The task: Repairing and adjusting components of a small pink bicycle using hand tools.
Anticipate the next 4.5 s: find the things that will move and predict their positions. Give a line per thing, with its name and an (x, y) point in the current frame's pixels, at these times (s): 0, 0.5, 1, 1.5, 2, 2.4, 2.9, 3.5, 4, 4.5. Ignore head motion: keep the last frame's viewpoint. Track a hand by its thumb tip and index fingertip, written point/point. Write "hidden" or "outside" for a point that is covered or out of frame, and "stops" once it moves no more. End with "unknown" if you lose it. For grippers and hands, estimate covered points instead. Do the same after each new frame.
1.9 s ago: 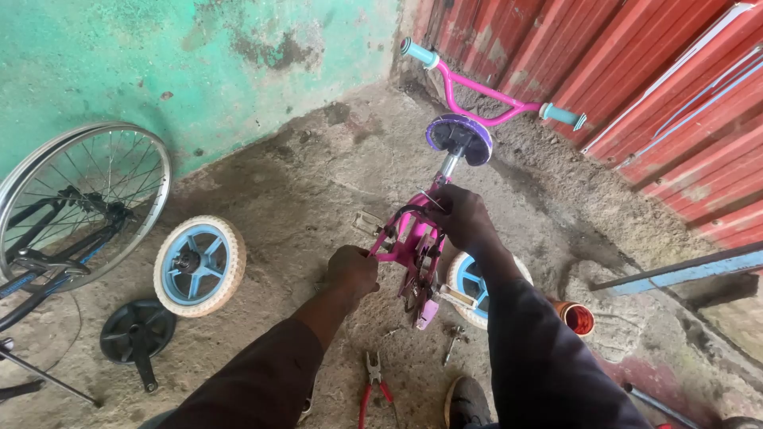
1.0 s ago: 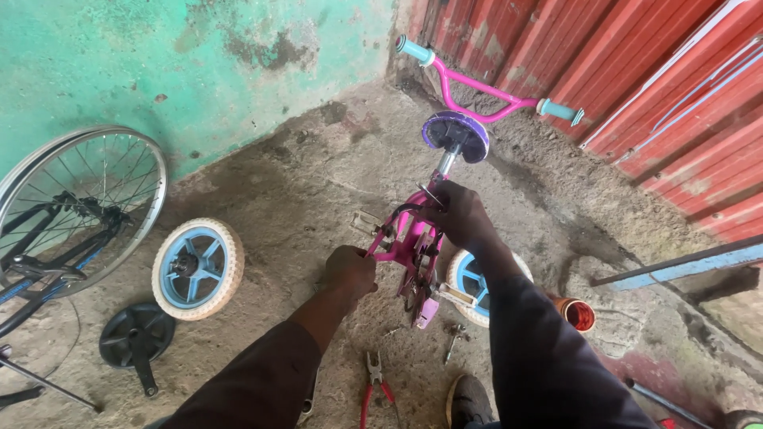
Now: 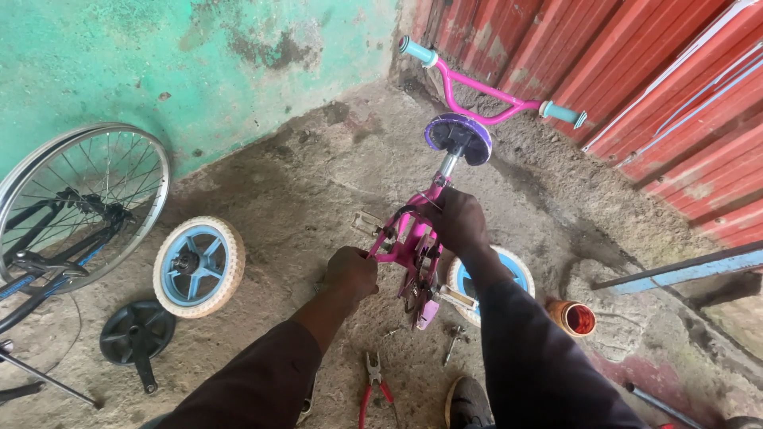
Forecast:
small steel wrench: (433, 203) (432, 208) (438, 205) (435, 205) (434, 206) (436, 201) (449, 201) (459, 210) (457, 212) (460, 220)
left hand: (375, 263)/(372, 261) (377, 264)/(373, 262) (376, 263)/(375, 263) (377, 264)/(374, 263) (376, 265)/(374, 264) (376, 264)/(374, 264) (376, 259)/(375, 259) (373, 254)/(368, 254) (368, 276)/(363, 276) (372, 260)/(367, 260)
right hand: (418, 211)/(436, 213) (410, 212)/(435, 210) (425, 212)/(437, 213) (417, 215)/(437, 215) (425, 216)/(431, 211) (423, 218)/(432, 201) (454, 207)/(453, 204) (472, 214)/(472, 208) (455, 210)/(459, 208) (454, 229)/(454, 224)

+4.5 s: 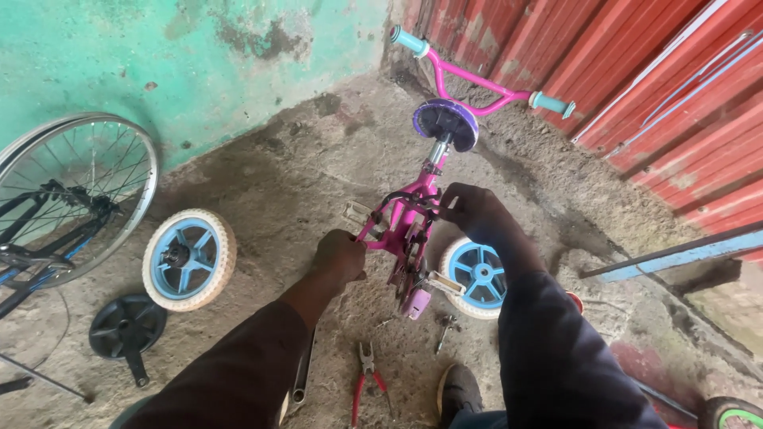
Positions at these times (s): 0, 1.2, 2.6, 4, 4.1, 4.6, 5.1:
small steel wrench: (448, 204) (437, 208) hidden (450, 234) (443, 231) stops
left hand: (362, 245)/(357, 245) (363, 252)/(363, 257) (366, 256)/(366, 257) (395, 233)/(371, 214) (418, 243)/(373, 214) (415, 229)/(382, 215) (428, 233)/(376, 209)
right hand: (443, 212)/(443, 208) (435, 215)/(429, 206) (424, 217)/(428, 215) (450, 210)/(439, 225) (451, 206)/(437, 224) (447, 199)/(433, 221) (442, 204)/(431, 222)

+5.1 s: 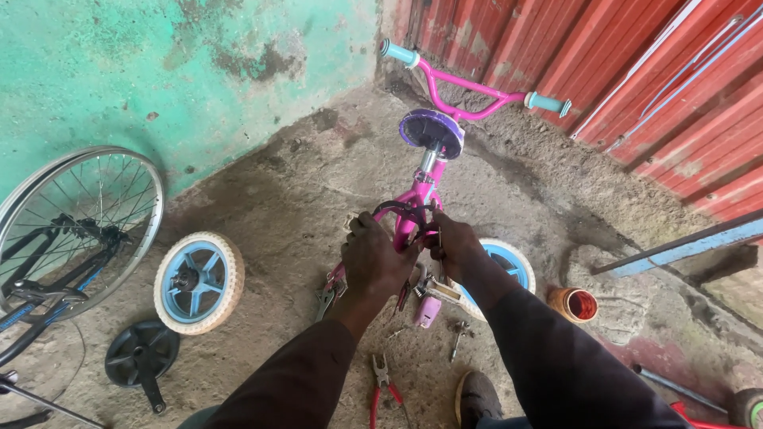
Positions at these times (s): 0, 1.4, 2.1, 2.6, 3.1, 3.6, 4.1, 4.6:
small pink bicycle: (417, 203) (418, 213) (415, 251) (383, 259) (410, 264) (369, 266) (360, 266) (371, 244)
small steel wrench: (439, 238) hidden hidden hidden hidden hidden hidden (409, 336)
left hand: (423, 243)/(370, 222) (353, 197)/(371, 238) (378, 293)/(324, 315) (358, 309)/(352, 292) (396, 314)/(389, 301) (375, 199)/(390, 230) (364, 208)/(375, 230) (367, 194)/(374, 220)
right hand: (436, 212)/(426, 231) (488, 174)/(447, 198) (410, 241)/(407, 263) (374, 266)/(385, 278) (501, 214)/(528, 189) (391, 227)/(384, 249) (442, 280)/(435, 288) (412, 326)/(418, 329)

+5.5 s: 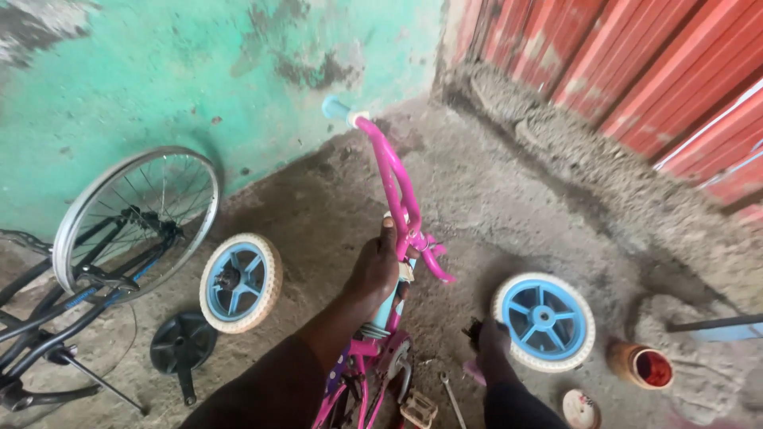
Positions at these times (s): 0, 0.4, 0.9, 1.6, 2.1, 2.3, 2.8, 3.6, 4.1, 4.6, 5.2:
small pink bicycle: (389, 298) (387, 289) (411, 316) (399, 324) stops
folding hex key multi-tool: (475, 332) (468, 295) (479, 317) (499, 292) (491, 294) (485, 295) (491, 283) (487, 279) (482, 279) (479, 279) (474, 267)
small light pink plastic piece: (475, 372) (476, 390) outside stops
left hand: (385, 219)/(414, 260) (407, 281)/(390, 254) (455, 285)/(460, 288) (491, 324)/(483, 271) (503, 335)/(484, 286) (502, 329)/(477, 274) (474, 290)/(472, 262) (462, 280)/(469, 267) (463, 280)/(466, 273) (455, 278)/(464, 273) (458, 271)/(465, 259)
right hand: (491, 318)/(486, 321) (461, 271)/(464, 280) (473, 265)/(467, 289) (531, 257)/(473, 264) (527, 257)/(471, 291) (505, 257)/(463, 293) (498, 293)/(490, 275) (467, 290)/(503, 262) (473, 287)/(499, 276) (467, 280)/(492, 274) (479, 287)/(485, 266)

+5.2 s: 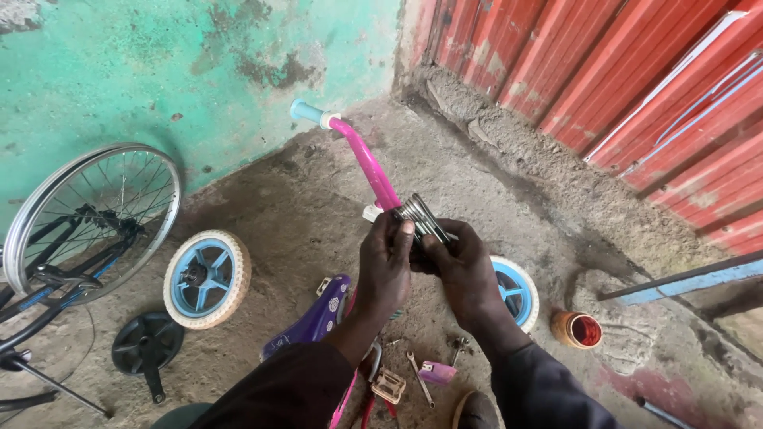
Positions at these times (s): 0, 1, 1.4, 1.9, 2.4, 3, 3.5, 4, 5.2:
folding hex key multi-tool: (422, 223) (411, 239) (426, 226) (401, 229) (387, 221) (396, 232) (409, 245) (417, 259) (412, 268)
left hand: (410, 225)/(414, 218) (383, 216)/(402, 233) (394, 219)/(407, 208) (374, 205)/(404, 215) (357, 200)/(390, 209) (369, 202)/(392, 216) (391, 206)/(414, 233) (414, 221)/(419, 227) (430, 229)/(428, 229)
right hand: (427, 237)/(431, 223) (441, 218)/(415, 242) (464, 211)/(430, 226) (403, 257)/(408, 202) (388, 253)/(399, 251) (404, 258)/(420, 239) (427, 223)/(416, 215) (434, 204)/(423, 225) (425, 202)/(402, 230)

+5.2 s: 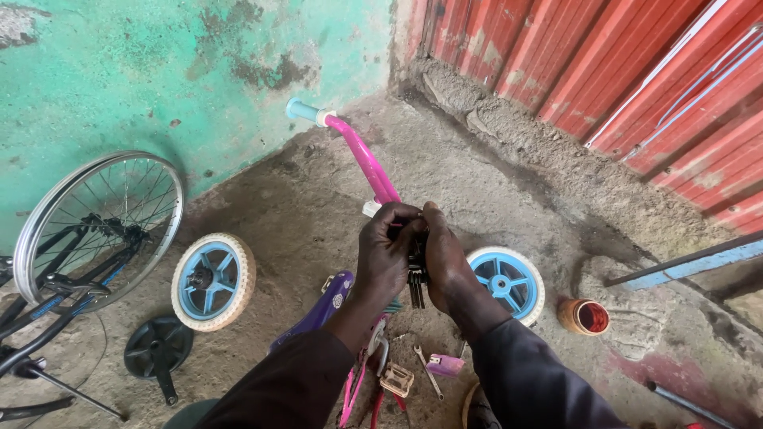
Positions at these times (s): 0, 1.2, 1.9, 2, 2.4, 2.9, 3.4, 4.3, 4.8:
folding hex key multi-tool: (416, 260) (402, 248) (407, 252) (407, 253) (407, 254) (415, 263) (422, 262) (445, 225) (465, 220)
left hand: (433, 221)/(432, 221) (391, 207)/(394, 196) (399, 205)/(400, 197) (398, 206)/(400, 198) (395, 205)/(395, 201) (402, 207)/(403, 212) (413, 207)/(411, 214) (451, 234)/(434, 198) (441, 230)/(445, 221)
right hand: (428, 194)/(406, 223) (394, 233)/(403, 239) (393, 234)/(396, 226) (399, 235)/(400, 221) (399, 236)/(403, 220) (404, 226)/(403, 228) (421, 212)/(411, 222) (427, 201)/(427, 205) (495, 180)/(470, 194)

